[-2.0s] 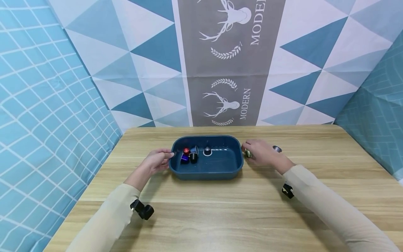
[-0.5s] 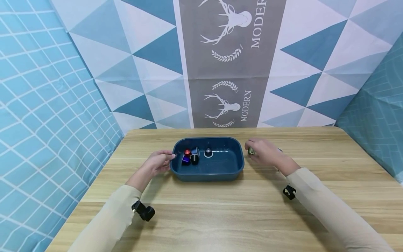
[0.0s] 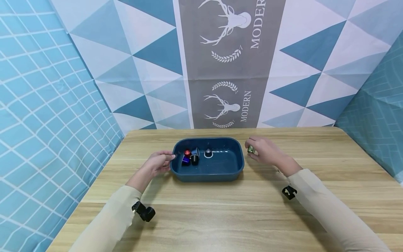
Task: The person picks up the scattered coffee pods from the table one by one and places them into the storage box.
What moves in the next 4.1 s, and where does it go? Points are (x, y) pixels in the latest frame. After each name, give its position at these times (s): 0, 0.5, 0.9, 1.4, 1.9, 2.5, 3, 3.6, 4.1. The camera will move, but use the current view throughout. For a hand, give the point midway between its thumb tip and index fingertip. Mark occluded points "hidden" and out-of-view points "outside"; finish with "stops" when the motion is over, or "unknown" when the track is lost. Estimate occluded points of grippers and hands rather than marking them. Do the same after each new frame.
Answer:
light green coffee pod: (251, 149) (250, 147) (248, 147) (245, 145) (241, 145) (235, 146) (228, 144) (217, 143) (208, 148)
right hand: (245, 152) (244, 150) (242, 150) (239, 148) (235, 149) (230, 151) (223, 149) (212, 149) (204, 155)

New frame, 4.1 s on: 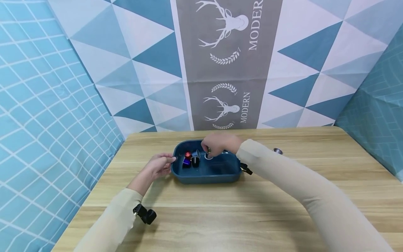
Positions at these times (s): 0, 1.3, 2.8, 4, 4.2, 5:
light green coffee pod: (208, 150) hidden (203, 159) stops
right hand: (204, 156) (196, 158) (255, 152) (255, 156) stops

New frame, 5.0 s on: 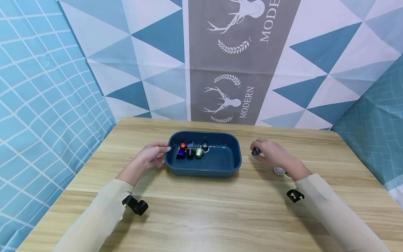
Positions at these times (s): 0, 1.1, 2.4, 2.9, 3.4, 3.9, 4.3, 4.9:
dark blue coffee pod: (256, 151) (249, 147) (234, 142) (229, 141) (222, 139) (208, 139) (200, 139) (198, 143)
right hand: (251, 154) (244, 150) (229, 145) (224, 144) (216, 143) (204, 143) (196, 143) (193, 144)

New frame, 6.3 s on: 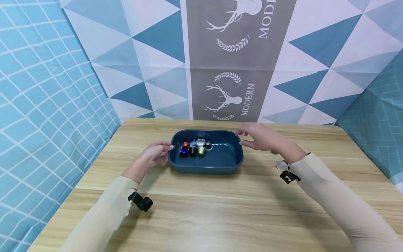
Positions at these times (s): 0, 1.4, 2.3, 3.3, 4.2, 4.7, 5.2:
black coffee pod with silver lid: (282, 165) (282, 165) (275, 163) (259, 152) (248, 142) (240, 144) (227, 141)
right hand: (235, 141) (277, 163) (271, 164) (254, 153) (244, 144) (236, 144) (222, 140)

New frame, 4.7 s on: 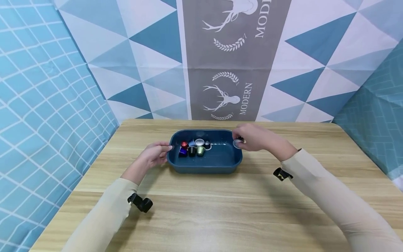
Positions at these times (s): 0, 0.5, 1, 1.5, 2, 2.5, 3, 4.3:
black coffee pod with silver lid: (238, 143) (225, 140) (209, 140) (207, 146) (206, 149) (212, 150) stops
right hand: (234, 143) (221, 140) (205, 139) (201, 144) (200, 150) (199, 149) (209, 146) (263, 151)

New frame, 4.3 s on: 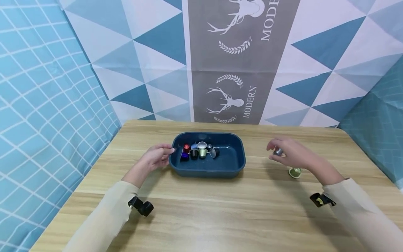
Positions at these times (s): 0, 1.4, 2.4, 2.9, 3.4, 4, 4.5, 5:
light green coffee pod: (295, 172) (294, 171) (287, 166) (278, 158) (272, 154) (263, 149) (255, 145) (241, 142)
right hand: (267, 156) (292, 174) (282, 169) (272, 161) (266, 157) (258, 153) (249, 149) (235, 146)

